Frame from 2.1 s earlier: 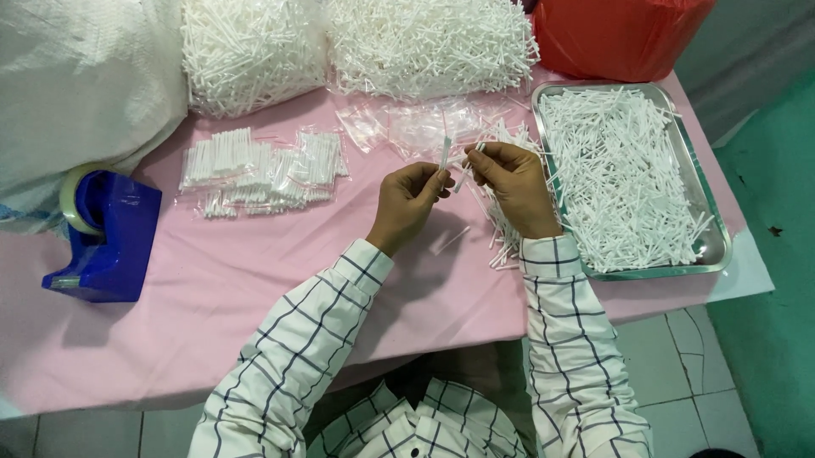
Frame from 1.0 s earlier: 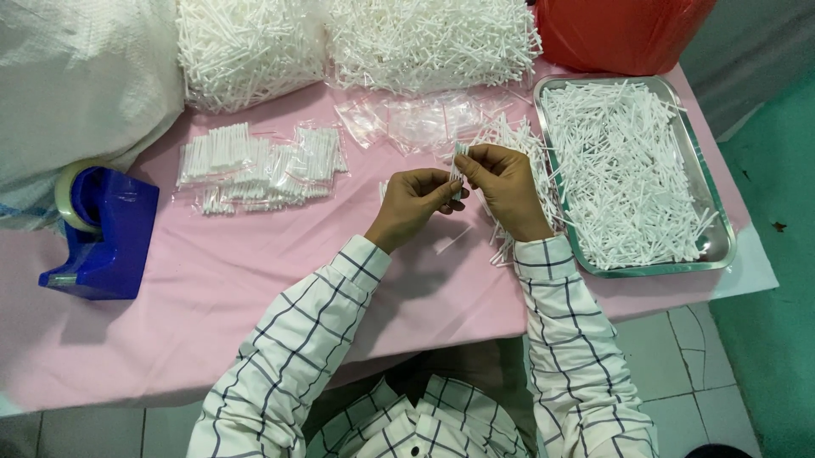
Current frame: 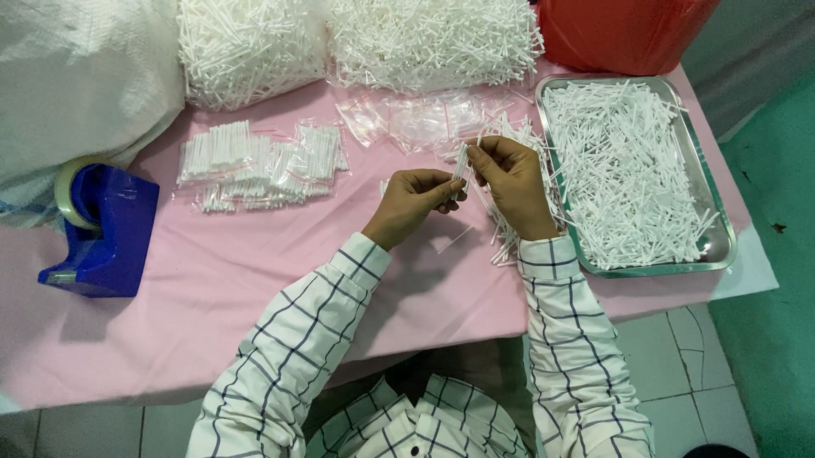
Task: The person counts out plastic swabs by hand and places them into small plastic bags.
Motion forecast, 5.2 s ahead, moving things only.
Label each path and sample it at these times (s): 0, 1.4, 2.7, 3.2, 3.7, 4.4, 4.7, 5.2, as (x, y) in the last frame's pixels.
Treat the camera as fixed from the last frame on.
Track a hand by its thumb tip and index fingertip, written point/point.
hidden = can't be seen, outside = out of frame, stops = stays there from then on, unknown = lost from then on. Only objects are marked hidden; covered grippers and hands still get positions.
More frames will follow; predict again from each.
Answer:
bundle of white swabs: (460, 170) (434, 155) (448, 167) (429, 153) (395, 127) (417, 150) (439, 171) (428, 192)
left hand: (459, 182)/(461, 183) (438, 164)/(443, 166) (452, 177)/(454, 180) (434, 164)/(436, 164) (397, 140)/(401, 139) (418, 160)/(421, 161) (440, 179)/(443, 184) (377, 166)/(373, 168)
right hand: (472, 149)/(469, 149) (459, 155)/(451, 151) (450, 160)/(449, 165) (447, 170)/(446, 176) (450, 242)/(448, 235) (444, 168)/(444, 170) (437, 166)/(436, 173) (419, 186)/(433, 203)

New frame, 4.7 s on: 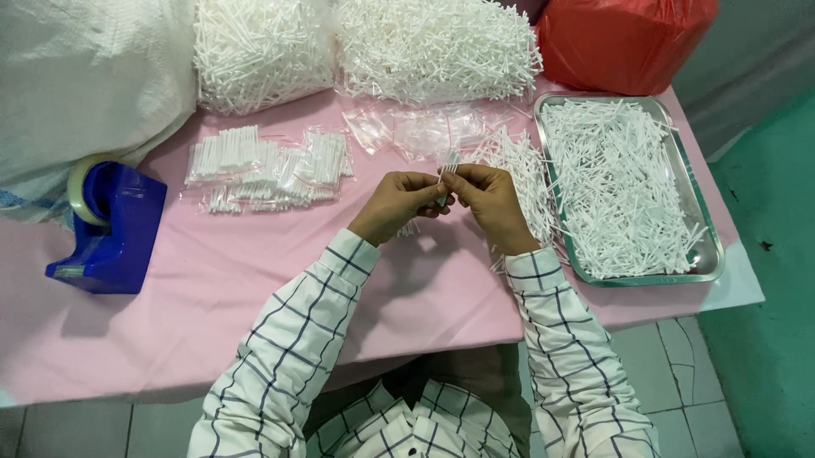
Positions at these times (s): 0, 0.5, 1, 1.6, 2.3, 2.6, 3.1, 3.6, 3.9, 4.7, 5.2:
bundle of white swabs: (447, 177) (435, 198) (407, 212) stops
small clear plastic bag: hidden hidden hidden hidden hidden hidden (427, 136) (428, 141) (412, 151) (404, 157) (411, 163)
left hand: (446, 185)/(448, 190) (385, 171)/(380, 173) (386, 201)/(383, 199) (397, 206)/(398, 198) (393, 180)/(391, 173) (397, 179)/(394, 173) (393, 178)/(391, 174) (391, 165)/(392, 158) (404, 169)/(396, 155) (401, 160)/(399, 174) (412, 171)/(405, 182)
right hand: (444, 172)/(443, 179) (425, 191)/(438, 209) (421, 207)/(419, 206) (416, 212)/(409, 205) (421, 194)/(425, 183) (433, 162)/(439, 140) (442, 152)/(444, 126) (442, 135)/(437, 135) (433, 144)/(423, 148) (399, 178)/(400, 174) (407, 180)/(408, 173)

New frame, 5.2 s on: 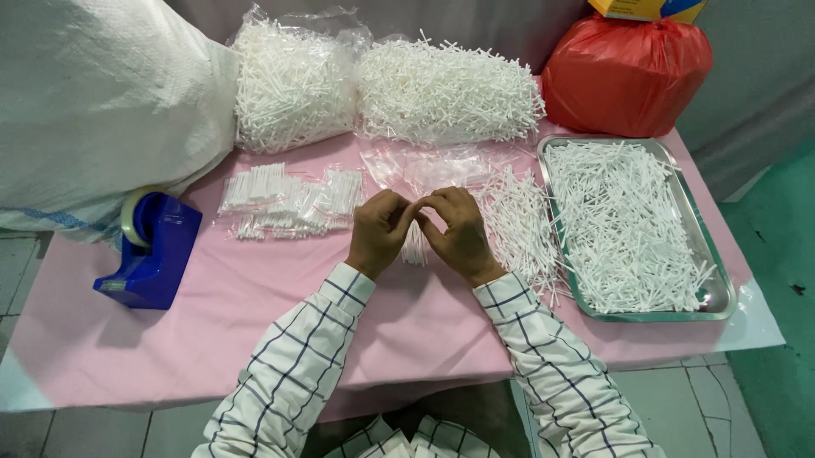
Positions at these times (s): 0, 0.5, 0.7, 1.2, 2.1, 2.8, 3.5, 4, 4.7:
small clear plastic bag: (418, 197) (422, 202) (424, 204) (423, 200) (421, 205) (424, 209) (410, 216) (391, 201) (400, 195)
left hand: (418, 204)/(412, 214) (424, 205)/(405, 219) (425, 207)/(406, 221) (426, 208)/(409, 225) (419, 213)/(415, 223) (423, 216)/(418, 228) (402, 189)/(417, 184) (394, 185)/(404, 178) (392, 192)/(404, 171)
right hand: (414, 212)/(415, 206) (418, 214)/(421, 219) (417, 223)/(422, 228) (430, 206)/(424, 210) (424, 210)/(422, 209) (428, 209)/(431, 216) (417, 216)/(418, 215) (415, 218)/(404, 210) (435, 197)/(402, 198)

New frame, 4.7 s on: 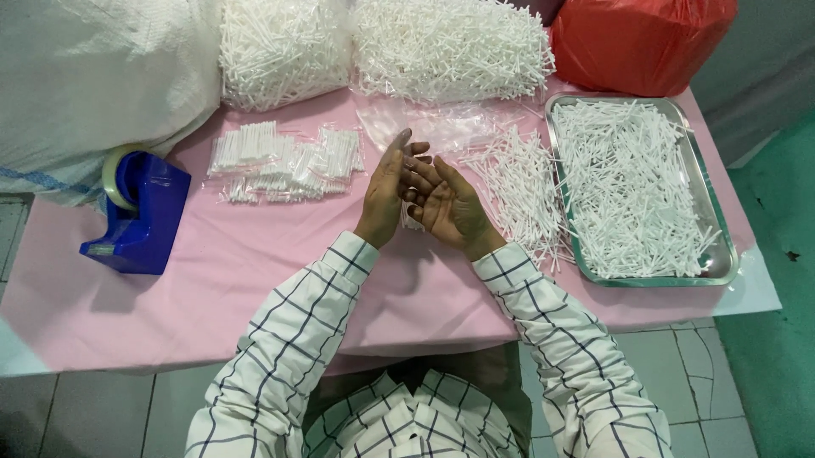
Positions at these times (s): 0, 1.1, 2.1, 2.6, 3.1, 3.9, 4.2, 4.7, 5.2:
small clear plastic bag: (402, 155) (398, 164) (387, 165) (382, 164) (381, 166) (377, 162) (396, 168) (408, 169) (408, 169)
small bunch of white swabs: hidden hidden hidden hidden (424, 198) (416, 189) (408, 186) (413, 177) (409, 172)
left hand: (394, 152)/(407, 128) (396, 145)/(398, 140) (375, 137)/(386, 147) (370, 134)/(386, 144) (372, 137)/(387, 146) (345, 134)/(382, 142) (368, 140)/(401, 149) (412, 160)/(418, 148) (413, 161)/(419, 149)
right hand: (440, 158)/(404, 158) (380, 219)/(381, 180) (406, 206)/(438, 212) (423, 211)/(431, 207) (434, 211)/(438, 212) (422, 202)/(425, 205) (418, 197)/(413, 197) (423, 184)/(434, 172) (422, 190)/(427, 182)

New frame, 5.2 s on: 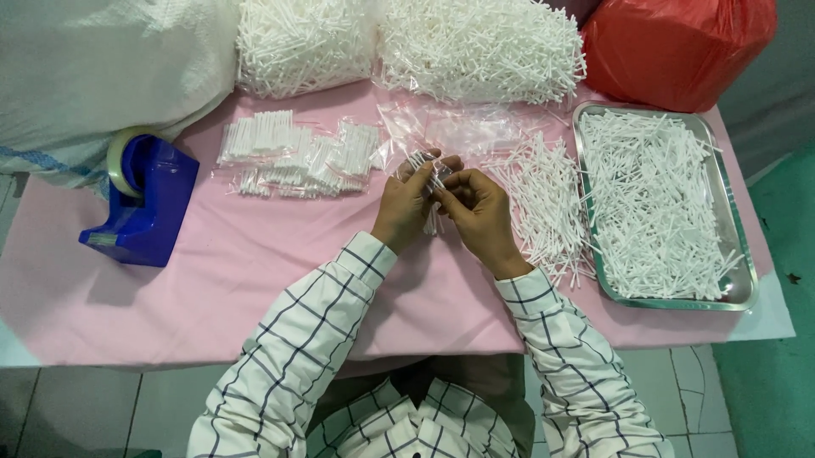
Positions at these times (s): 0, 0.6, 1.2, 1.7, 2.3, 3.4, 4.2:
left hand: (430, 161)/(437, 149) (431, 158)/(442, 147) (445, 160)/(464, 161) (433, 155)/(460, 148) (432, 154)/(454, 148) (439, 157)/(457, 168) (429, 143)/(451, 143)
right hand: (438, 192)/(444, 184) (441, 180)/(434, 166) (440, 192)/(431, 180) (449, 184)/(443, 174) (436, 188)/(439, 183) (450, 177)/(451, 167) (456, 175)/(454, 170)

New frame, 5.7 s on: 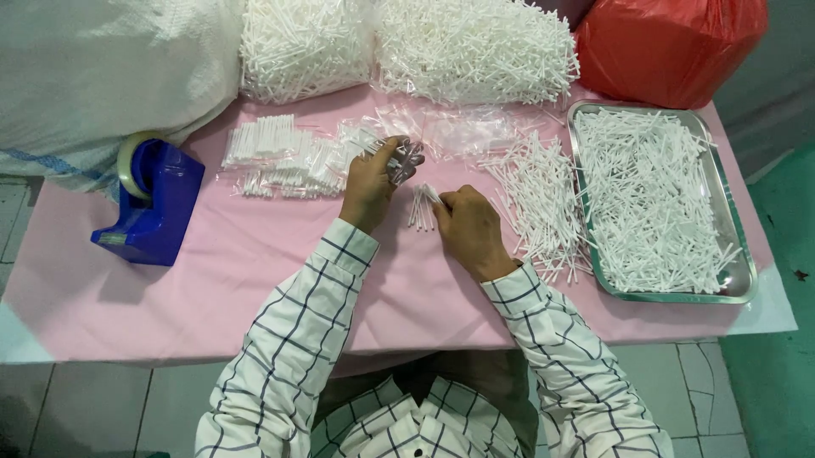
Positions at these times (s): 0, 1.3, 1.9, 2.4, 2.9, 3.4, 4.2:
small clear plastic bag: (392, 155) (394, 155) (406, 163) (409, 168) stops
small bunch of white swabs: (432, 195) (444, 175) (440, 172) (442, 173) (435, 181) (440, 173) (434, 166)
left hand: (394, 137)/(402, 141) (387, 136)/(403, 140) (399, 135)/(415, 141) (409, 139)/(428, 145) (409, 144)/(424, 142) (421, 150)/(430, 145) (418, 149)/(425, 142)
right hand: (436, 207)/(440, 203) (450, 180)/(446, 172) (443, 178)/(441, 171) (444, 177)/(444, 172) (440, 182)/(442, 180) (449, 177)/(448, 175) (448, 177)/(452, 174)

